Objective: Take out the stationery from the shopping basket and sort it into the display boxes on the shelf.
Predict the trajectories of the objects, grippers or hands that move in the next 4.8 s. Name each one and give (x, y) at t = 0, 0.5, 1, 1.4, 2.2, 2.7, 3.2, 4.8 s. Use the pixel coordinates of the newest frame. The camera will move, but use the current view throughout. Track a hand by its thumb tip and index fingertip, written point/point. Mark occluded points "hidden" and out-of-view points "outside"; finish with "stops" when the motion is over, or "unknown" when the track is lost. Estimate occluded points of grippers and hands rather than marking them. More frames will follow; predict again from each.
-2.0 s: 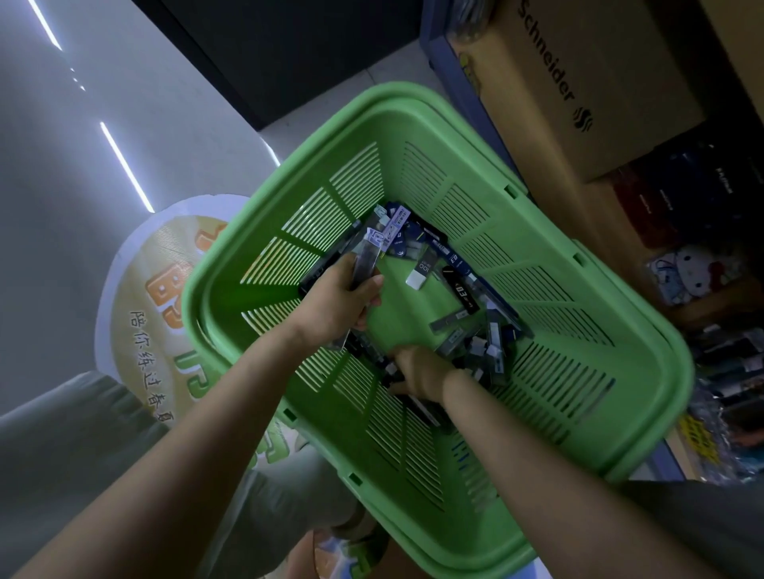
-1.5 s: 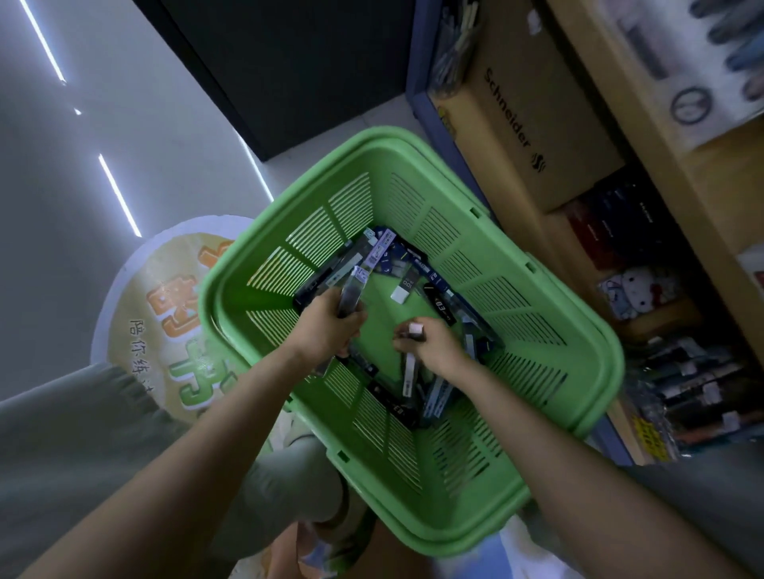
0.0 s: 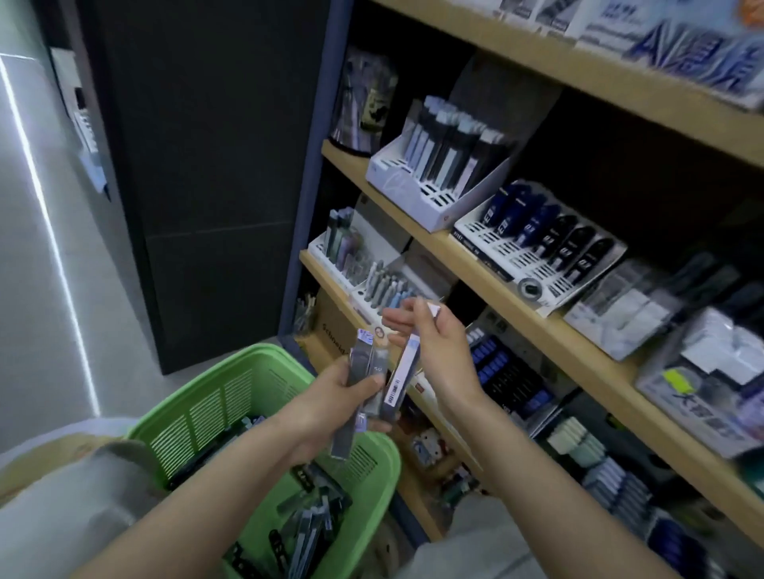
long lead case with pink cap: (406, 365) (440, 203) (467, 152) (472, 157) (470, 166) (466, 165) stops
short clear lead case: (375, 377) (362, 279) (348, 261) (356, 260) hidden hidden hidden (509, 269)
long lead case with lavender cap: (352, 396) (341, 295) (331, 276) (339, 276) (349, 283) (352, 287) (354, 286) (425, 309)
left hand: (384, 374)/(391, 370) (365, 275)/(370, 270) (350, 256)/(353, 252) (356, 254)/(360, 250) (368, 265)/(371, 264) (371, 268)/(373, 266) (373, 267)/(374, 267) (458, 290)/(450, 310)
right hand: (415, 299)/(395, 305) (451, 181)/(476, 171) (477, 128)/(491, 110) (481, 130)/(495, 110) (478, 145)/(500, 122) (472, 144)/(486, 129) (472, 149)/(481, 131) (524, 264)/(517, 259)

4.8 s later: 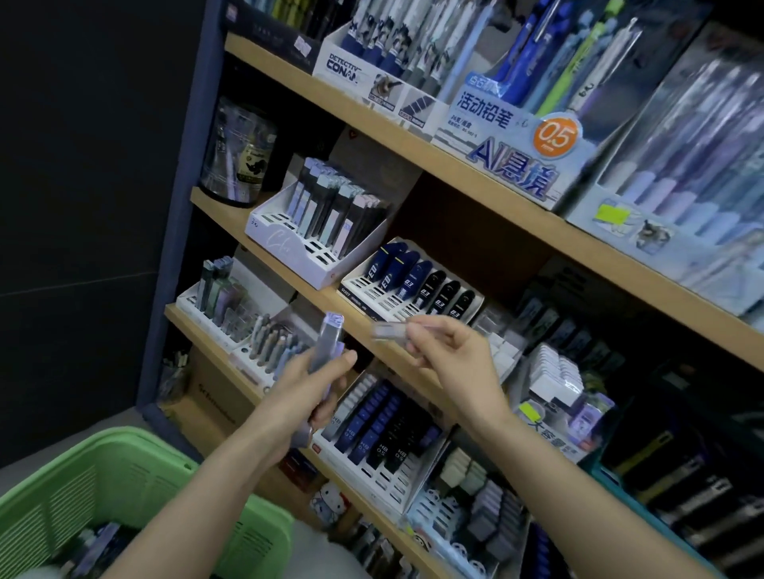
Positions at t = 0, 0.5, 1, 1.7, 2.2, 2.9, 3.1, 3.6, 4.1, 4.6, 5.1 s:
short clear lead case: (395, 332) (531, 323) (508, 327) hidden hidden hidden hidden hidden hidden hidden hidden
long lead case with lavender cap: (318, 376) (339, 393) (357, 408) (363, 395) (388, 402) (353, 327) (346, 245) (292, 174) (278, 173) (286, 172) (284, 187)
shiny purple lead case: hidden hidden hidden hidden hidden (302, 340) (260, 317) (211, 286) (191, 275) (204, 277) (199, 276)
right hand: (408, 327)/(401, 322) (540, 312)/(546, 322) (514, 319)/(513, 323) (486, 325)/(482, 295) (405, 367)/(407, 353) (364, 313)/(356, 312) (366, 231)/(365, 234) (307, 163)/(315, 146) (288, 155)/(292, 130) (300, 136)/(306, 131) (301, 158)/(311, 150)

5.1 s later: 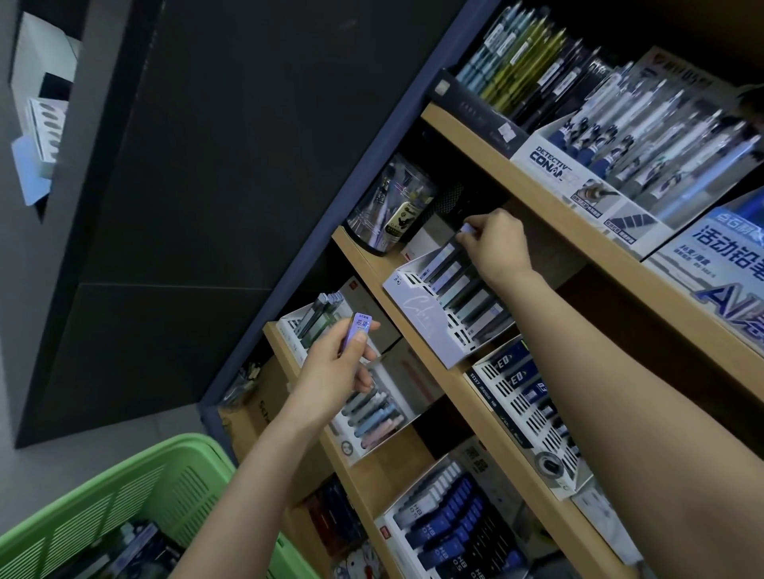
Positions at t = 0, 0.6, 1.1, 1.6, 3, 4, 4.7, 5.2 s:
long lead case with lavender cap: (443, 255) (440, 258) (453, 264) (471, 271) hidden hidden hidden hidden
shiny purple lead case: (356, 333) (349, 334) (373, 354) (442, 412) outside outside outside outside
left hand: (360, 326)/(384, 320) (353, 329)/(375, 322) (379, 342)/(387, 344) (438, 421)/(431, 415) outside outside outside outside
right hand: (464, 230)/(471, 223) (464, 227)/(465, 232) (450, 232)/(451, 222) (463, 390)/(461, 387) outside outside outside outside

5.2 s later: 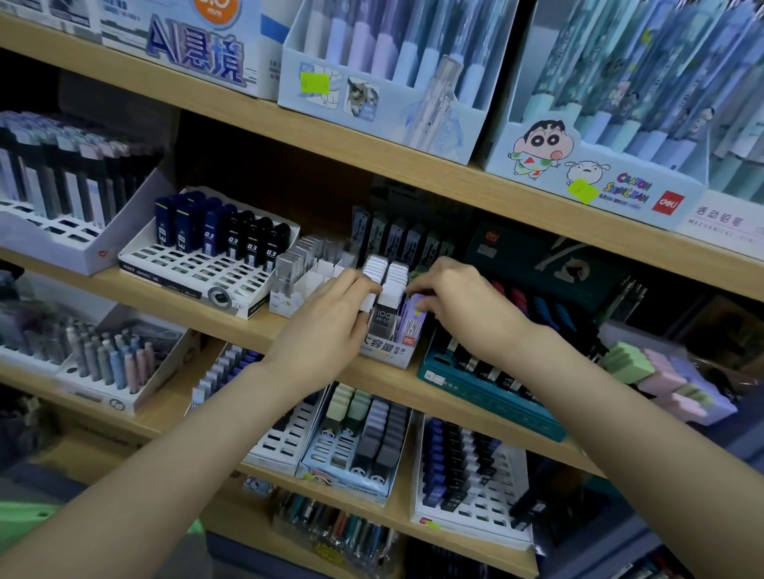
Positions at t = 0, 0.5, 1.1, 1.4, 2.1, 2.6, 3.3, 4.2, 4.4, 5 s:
left hand: (368, 307)/(383, 280) (368, 308)/(384, 280) (65, 505)/(58, 498) outside outside outside outside outside outside outside
right hand: (418, 298)/(411, 296) (424, 298)/(415, 286) (227, 381)/(219, 366) (102, 558)/(82, 540) outside outside outside outside outside outside

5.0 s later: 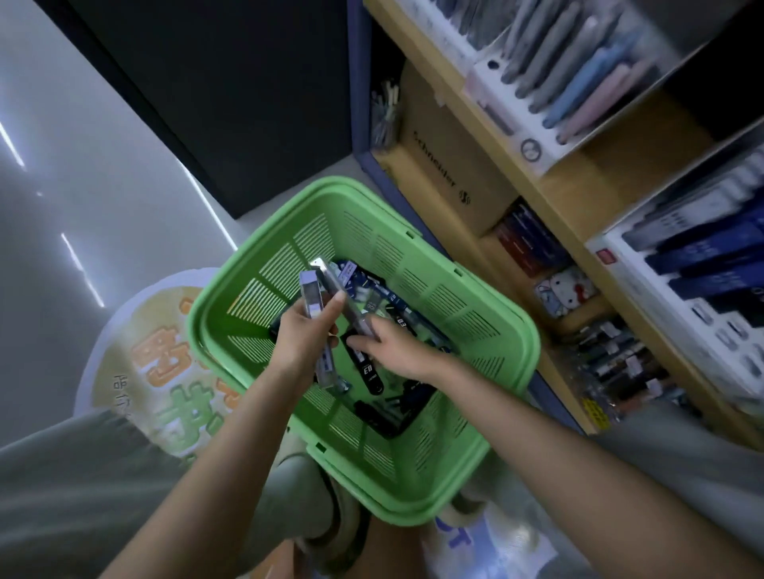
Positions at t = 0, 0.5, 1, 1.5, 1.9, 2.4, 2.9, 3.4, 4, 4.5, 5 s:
short clear lead case: hidden (452, 309) (600, 241) outside hidden hidden hidden hidden hidden hidden hidden
black rounded lead case: (364, 364) (457, 385) (678, 507) hidden hidden outside hidden hidden outside outside hidden
bunch of long clear lead cases: (319, 328) (296, 286) (472, 347) (554, 183) (635, 177) outside outside outside outside (762, 253) outside
left hand: (344, 295)/(343, 308) (303, 234)/(312, 247) (582, 251)/(556, 286) outside/(701, 74) outside outside outside outside outside outside outside
right hand: (345, 335)/(342, 328) (427, 319)/(424, 304) (532, 237)/(504, 282) outside unknown

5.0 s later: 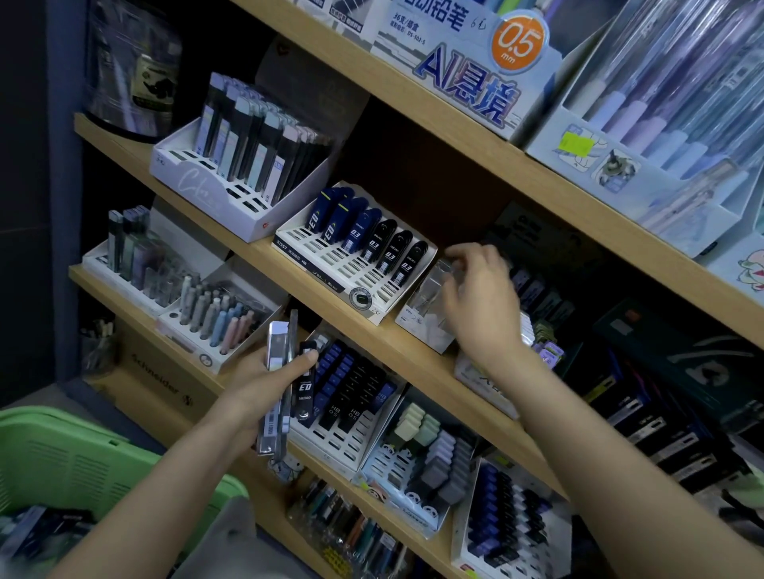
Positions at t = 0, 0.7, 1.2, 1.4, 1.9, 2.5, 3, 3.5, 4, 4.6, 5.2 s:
black rounded lead case: (306, 384) (313, 345) (382, 233) (376, 240) (372, 241) (368, 238) (368, 238) (368, 238) (368, 238) hidden hidden
long lead case with blue cap: hidden (270, 364) (270, 364) (269, 364) (271, 364) (275, 355) (262, 325) (271, 314) (197, 290) (229, 107) (202, 107)
bunch of long clear lead cases: (273, 388) (258, 381) (258, 383) (258, 383) (259, 382) (251, 375) (236, 371) (169, 364) (73, 373) (45, 345) (52, 326)
left hand: (318, 349)/(312, 348) (295, 333)/(290, 336) (293, 334)/(292, 341) (293, 332)/(291, 338) (295, 331)/(293, 338) (287, 324)/(295, 328) (263, 318)/(277, 320) (215, 315)/(223, 308) (131, 304)/(137, 295) (80, 266)/(68, 294) (88, 251)/(81, 280)
right hand: (451, 270)/(450, 243) (330, 341)/(325, 344) (397, 216)/(393, 215) (384, 224)/(379, 226) (376, 229)/(386, 214) (334, 262)/(336, 242) (280, 362)/(286, 348) (295, 328)/(288, 287) (170, 295)/(166, 299) (222, 98)/(240, 100) (197, 71)/(215, 100)

